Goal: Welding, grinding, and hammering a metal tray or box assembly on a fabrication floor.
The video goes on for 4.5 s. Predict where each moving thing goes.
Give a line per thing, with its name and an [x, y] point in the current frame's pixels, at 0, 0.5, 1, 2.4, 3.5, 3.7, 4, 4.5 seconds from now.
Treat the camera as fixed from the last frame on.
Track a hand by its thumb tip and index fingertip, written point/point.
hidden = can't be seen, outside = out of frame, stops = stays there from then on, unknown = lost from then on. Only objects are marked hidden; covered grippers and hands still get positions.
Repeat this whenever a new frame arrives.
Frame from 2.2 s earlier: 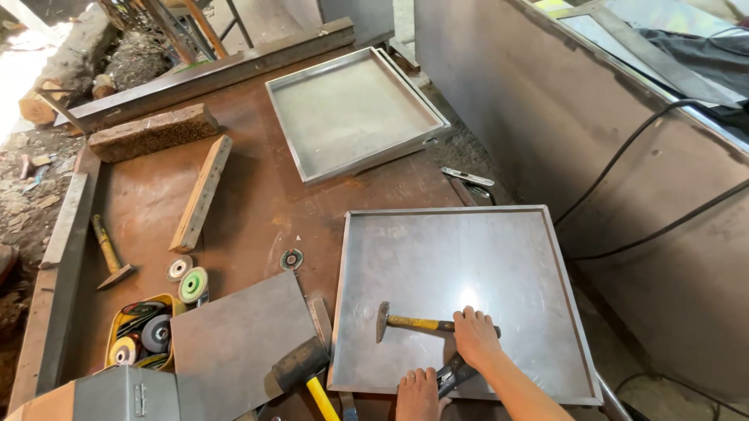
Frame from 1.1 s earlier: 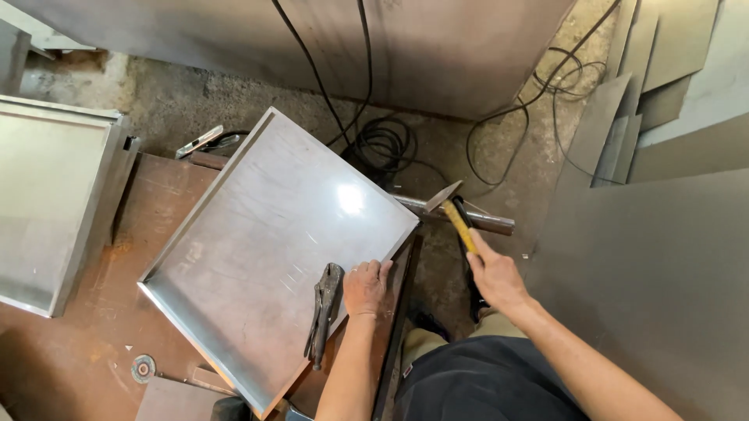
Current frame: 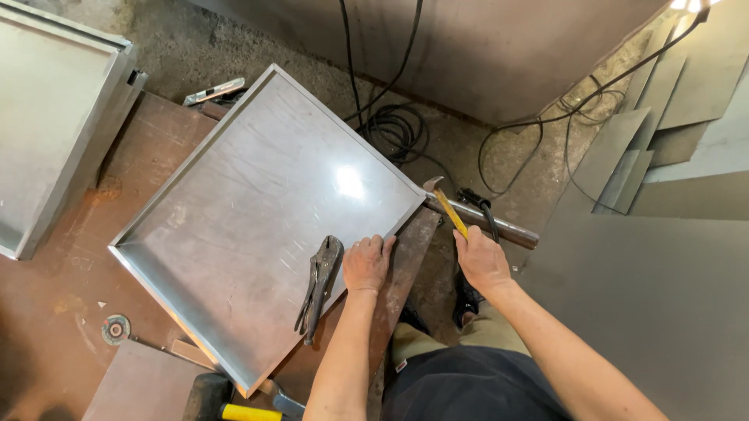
shallow steel tray: [267, 225] [268, 227] [278, 232] [309, 222] [304, 227] [299, 252] [278, 272] [297, 268]
small hammer with yellow and black handle: [454, 219] [454, 238] [461, 287] [488, 269] [392, 255] [360, 296] [347, 307] [382, 266]
locking pliers: [318, 287] [318, 287] [318, 287] [318, 287] [276, 281] [203, 406] outside outside
left hand: [393, 241]/[377, 251] [394, 240]/[379, 250] [399, 263]/[383, 271] [415, 273]/[400, 277] [289, 313]/[267, 324] outside outside [276, 395]/[270, 385]
right hand: [456, 237]/[471, 243] [446, 243]/[445, 261] [460, 280]/[454, 292] [494, 279]/[502, 291] [404, 284]/[414, 262] [385, 314]/[380, 294] [374, 320]/[367, 301] [412, 268]/[401, 252]

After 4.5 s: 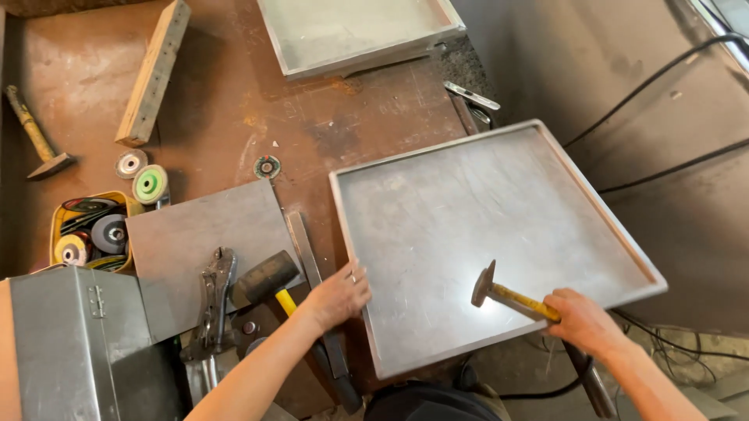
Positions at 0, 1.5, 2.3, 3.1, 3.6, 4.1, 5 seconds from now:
shallow steel tray: [486, 243] [390, 235] [377, 222] stops
small hammer with yellow and black handle: [527, 304] [485, 345] [473, 330] [454, 314] [443, 310] stops
left hand: [358, 301]/[360, 290] [495, 324]/[478, 336] [552, 329]/[539, 310] [590, 350]/[580, 330] [617, 379]/[599, 371] outside [698, 320]/[668, 307]
right hand: [545, 329]/[548, 310] [557, 387]/[559, 371] [615, 360]/[605, 350] unknown

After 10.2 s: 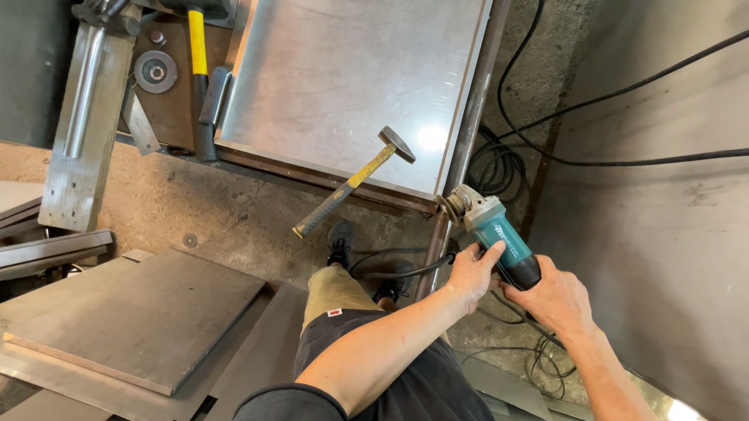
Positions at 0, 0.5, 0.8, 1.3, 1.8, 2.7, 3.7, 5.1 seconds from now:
teal angle grinder: [495, 234] [495, 235] [494, 236] [492, 237] [492, 237] [496, 241] [498, 242] outside
left hand: [501, 243]/[502, 245] [500, 244]/[501, 246] [500, 244]/[500, 245] [499, 244]/[498, 245] [499, 244]/[499, 245] [502, 248]/[498, 251] [505, 250]/[500, 254] [514, 275]/[512, 278]
right hand: [503, 287]/[533, 262] [504, 287]/[533, 263] [503, 287]/[532, 263] [502, 287]/[531, 262] [503, 286]/[531, 263] [506, 292]/[533, 272] [504, 294]/[533, 277] outside

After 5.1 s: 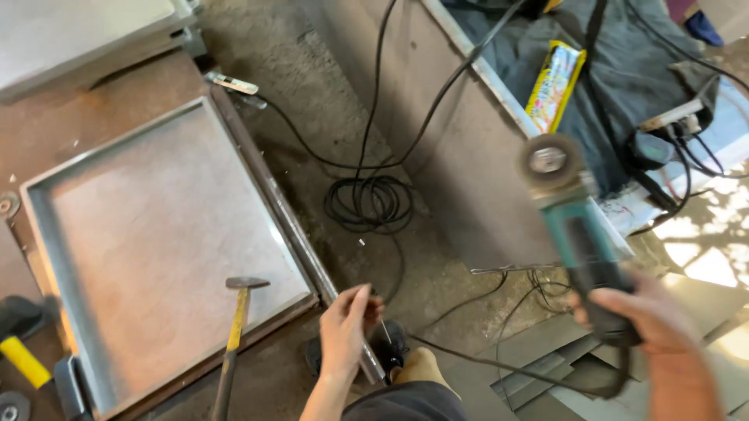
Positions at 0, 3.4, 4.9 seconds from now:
locking pliers: hidden outside [361, 320]
left hand: [362, 290]/[370, 288] [68, 314]/[69, 312] [301, 331]/[330, 295]
right hand: [596, 293]/[583, 277] [426, 368]/[432, 366] [397, 404]/[397, 411]

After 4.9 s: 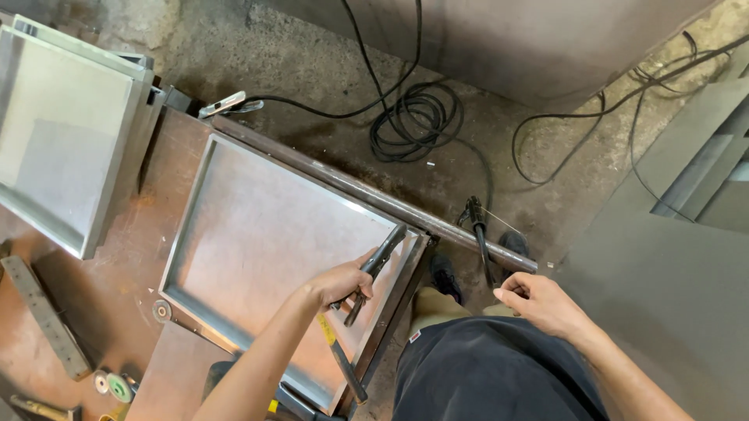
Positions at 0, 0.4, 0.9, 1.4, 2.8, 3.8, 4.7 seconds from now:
small hammer with yellow and black handle: [330, 337] [330, 337] [330, 337] [330, 337] [330, 337] [330, 337] [330, 272]
locking pliers: [374, 267] [376, 268] [378, 264] [379, 267] [364, 268] [351, 274] [282, 272]
black welding electrode holder: [476, 218] [476, 218] [476, 218] [492, 202] [499, 305] [486, 211] [407, 235]
left hand: [369, 292]/[380, 246] [369, 289]/[369, 287] [372, 293]/[372, 283] [371, 296]/[378, 277] [356, 299]/[364, 284] [335, 304]/[344, 261] [297, 279]/[298, 276]
right hand: [497, 295]/[503, 299] [492, 280]/[496, 287] [490, 214]/[501, 219] [489, 214]/[488, 218] [479, 319]/[491, 313] [481, 208]/[481, 213] [309, 308]/[321, 306]

